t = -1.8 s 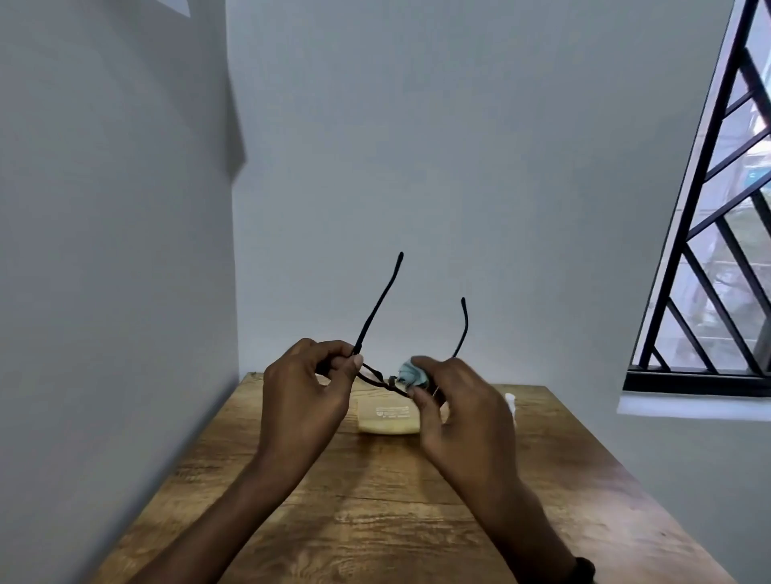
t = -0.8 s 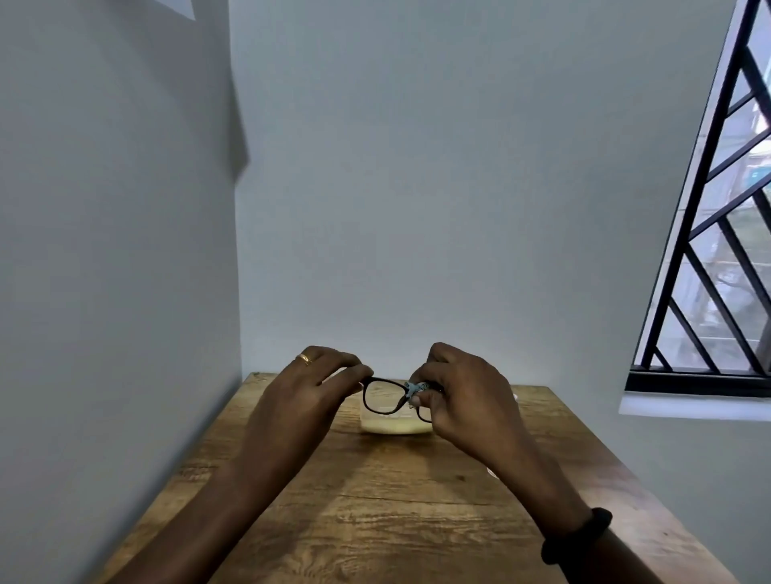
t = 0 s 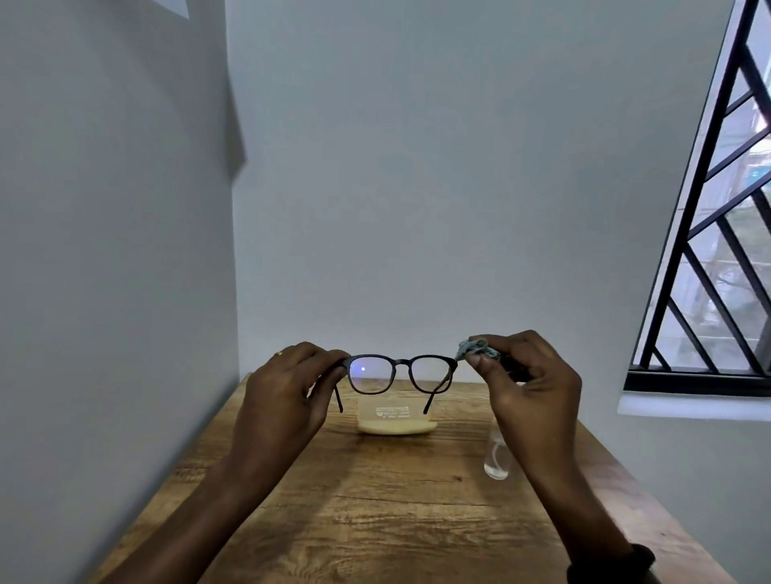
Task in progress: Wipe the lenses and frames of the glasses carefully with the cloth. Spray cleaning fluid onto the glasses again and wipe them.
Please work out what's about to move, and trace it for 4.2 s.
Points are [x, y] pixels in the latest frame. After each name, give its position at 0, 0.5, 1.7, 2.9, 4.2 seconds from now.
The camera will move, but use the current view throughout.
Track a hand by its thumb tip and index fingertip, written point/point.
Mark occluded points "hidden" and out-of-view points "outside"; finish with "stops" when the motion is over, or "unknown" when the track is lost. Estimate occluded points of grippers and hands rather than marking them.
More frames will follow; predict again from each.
black-framed glasses: [401, 371] [404, 369] [400, 360] [412, 362] [417, 376]
light blue cleaning cloth: [476, 349] [530, 451] hidden hidden hidden
clear spray bottle: [498, 450] [498, 450] [454, 420] [470, 432] [506, 438]
left hand: [339, 364]/[345, 359] [344, 362]/[349, 357] [348, 356]/[346, 351] [356, 357]/[354, 349] [355, 370]/[359, 361]
right hand: [473, 356]/[471, 343] [535, 442]/[522, 430] [430, 420]/[464, 354] [444, 420]/[471, 360] [507, 460]/[507, 465]

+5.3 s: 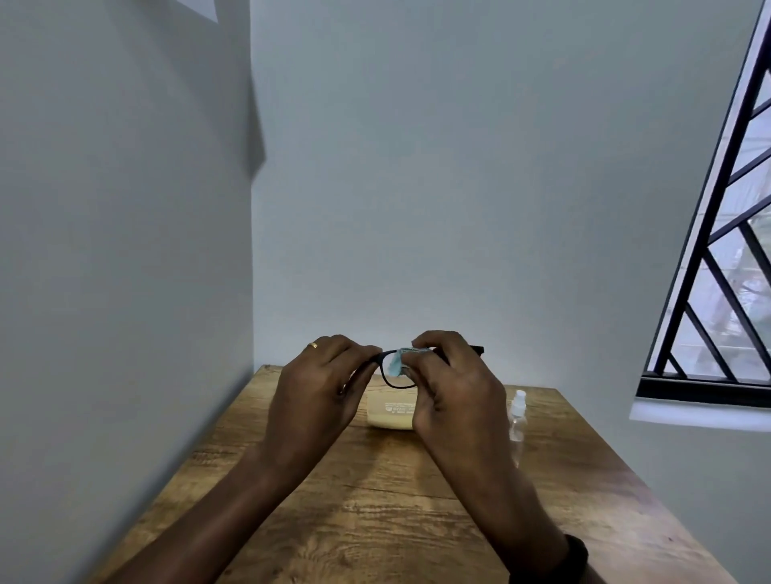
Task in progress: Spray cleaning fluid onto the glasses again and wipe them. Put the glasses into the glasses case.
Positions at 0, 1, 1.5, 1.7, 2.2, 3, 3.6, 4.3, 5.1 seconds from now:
light blue cleaning cloth: [400, 361] [391, 356] [402, 377] [441, 358] [437, 358] [426, 358] [422, 363] [421, 362] [481, 498]
left hand: [372, 361]/[378, 351] [363, 360]/[370, 350] [356, 356]/[359, 346] [353, 358]/[357, 350] [358, 355]/[361, 344] [357, 354]/[362, 343] [355, 364]/[359, 352] [351, 362]/[357, 351] [345, 359]/[349, 349]
right hand: [422, 379]/[406, 359] [419, 380]/[393, 359] [426, 404]/[401, 380] [467, 368]/[452, 350] [464, 362]/[449, 348] [464, 367]/[436, 353] [452, 363]/[437, 358] [449, 368]/[434, 361] [486, 465]/[481, 453]

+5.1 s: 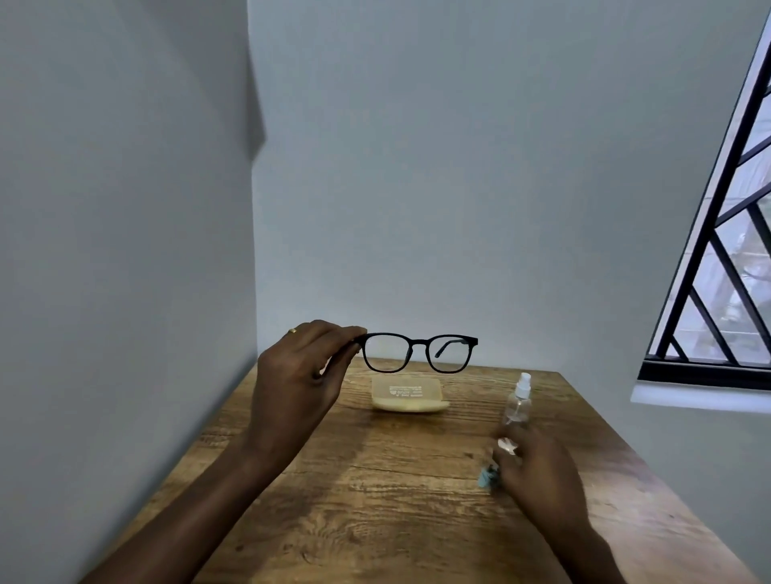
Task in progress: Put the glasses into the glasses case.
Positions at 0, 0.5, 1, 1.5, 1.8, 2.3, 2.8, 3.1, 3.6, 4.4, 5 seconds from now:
black-framed glasses: [418, 350] [422, 351] [436, 340] [441, 337] [444, 330] [462, 325] [470, 327] [481, 320] [465, 345] [407, 405] [392, 424]
pale yellow glasses case: [408, 395] [408, 395] [408, 395] [408, 395] [408, 395] [408, 395] [408, 395] [408, 395] [396, 401] [393, 421] [388, 423]
left hand: [354, 342]/[358, 331] [356, 338]/[361, 324] [365, 330]/[370, 317] [369, 327]/[375, 313] [367, 323]/[376, 311] [379, 327]/[389, 314] [392, 338]/[388, 324] [387, 397]/[380, 377] [371, 427]/[371, 423] [366, 448]/[352, 406] [363, 452]/[353, 401]
right hand: [492, 446]/[488, 434] [486, 354]/[475, 341] [504, 340]/[489, 328] [510, 338]/[494, 325] [521, 323]/[505, 314] [533, 313]/[531, 299] [533, 320]/[531, 305] [551, 315]/[542, 301] [524, 340]/[521, 326] [443, 404]/[444, 397] [431, 426]/[429, 417]

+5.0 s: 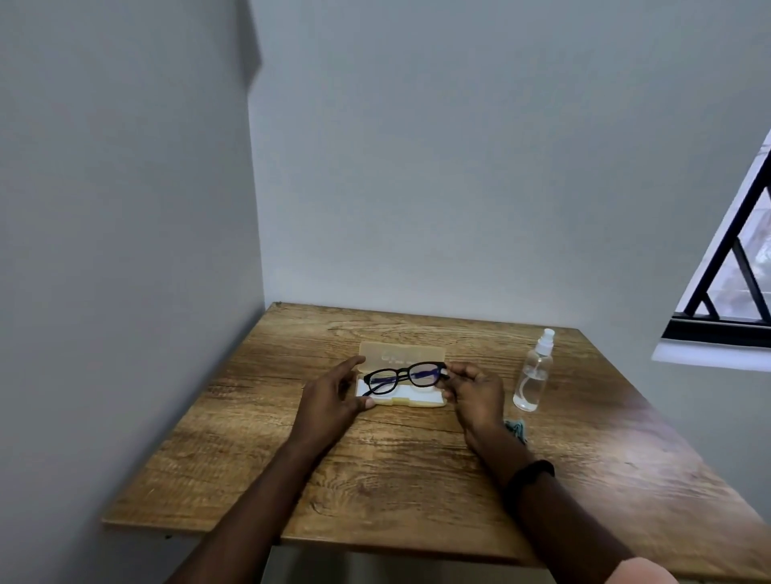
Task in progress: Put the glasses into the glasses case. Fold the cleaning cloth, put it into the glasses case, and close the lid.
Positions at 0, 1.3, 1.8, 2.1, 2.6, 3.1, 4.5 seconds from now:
light blue cleaning cloth: [516, 430] [516, 430] [516, 430] [516, 430] [516, 430] [470, 405] [396, 410]
pale yellow glasses case: [401, 376] [403, 373] [406, 373] [399, 359] stops
left hand: [375, 403]/[364, 353] [369, 387]/[357, 360] [367, 385]/[356, 362] [366, 383]/[355, 360] [366, 377]/[354, 356] [353, 360]/[358, 353] [394, 392]/[397, 388]
right hand: [445, 379]/[443, 370] [449, 386]/[441, 382] [452, 386]/[443, 375] [454, 373]/[451, 357] [520, 390]/[510, 372] [475, 394]/[473, 393] [402, 386]/[400, 384]

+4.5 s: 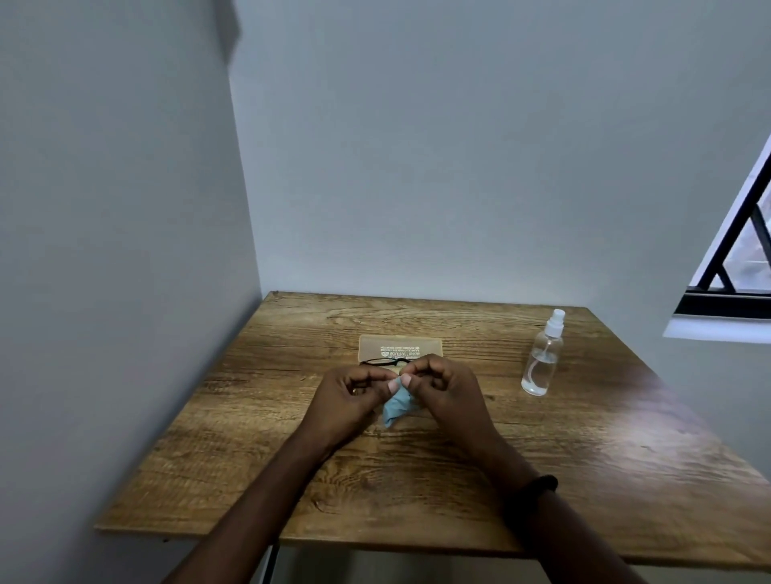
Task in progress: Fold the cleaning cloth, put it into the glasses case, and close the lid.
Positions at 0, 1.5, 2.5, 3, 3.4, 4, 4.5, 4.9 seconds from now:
light blue cleaning cloth: [399, 405] [399, 361] [400, 371] [404, 365] [401, 376] [418, 404] [415, 397] [421, 390]
left hand: [397, 384]/[400, 379] [349, 346]/[356, 341] [349, 348]/[351, 341] [352, 347]/[356, 342] [353, 355]/[360, 356] [415, 392]/[404, 369] [398, 388]/[404, 373] [394, 388]/[400, 366]
right hand: [405, 376]/[403, 375] [452, 349]/[448, 355] [450, 358]/[443, 351] [460, 353]/[455, 349] [457, 358]/[451, 353] [437, 366]/[430, 365] [434, 369]/[427, 365] [453, 355]/[450, 347]

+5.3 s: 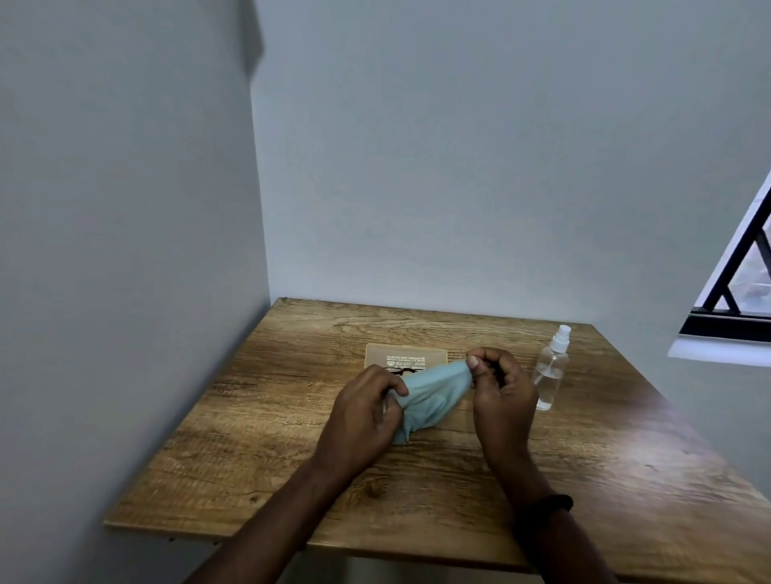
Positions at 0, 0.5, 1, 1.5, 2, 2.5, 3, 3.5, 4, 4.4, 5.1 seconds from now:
light blue cleaning cloth: [430, 397] [428, 399] [426, 401] [421, 379] [419, 483] [414, 460] [416, 453] [451, 448] [418, 438] [419, 448] [435, 455]
left hand: [391, 396]/[404, 393] [385, 380]/[384, 357] [380, 373]/[389, 372] [382, 358]/[387, 357] [370, 531]/[375, 522] [367, 436]/[361, 442] [368, 419]/[368, 411] [375, 423]/[377, 425] [369, 414]/[368, 427] [403, 401]/[402, 399] [452, 405]/[438, 402]
right hand: [472, 361]/[471, 353] [490, 357]/[490, 348] [481, 360]/[480, 352] [493, 360]/[487, 358] [496, 523]/[492, 526] [461, 429]/[460, 438] [464, 417]/[460, 404] [377, 486]/[380, 472] [377, 449]/[376, 457] [435, 429]/[436, 444] [468, 456]/[470, 461]

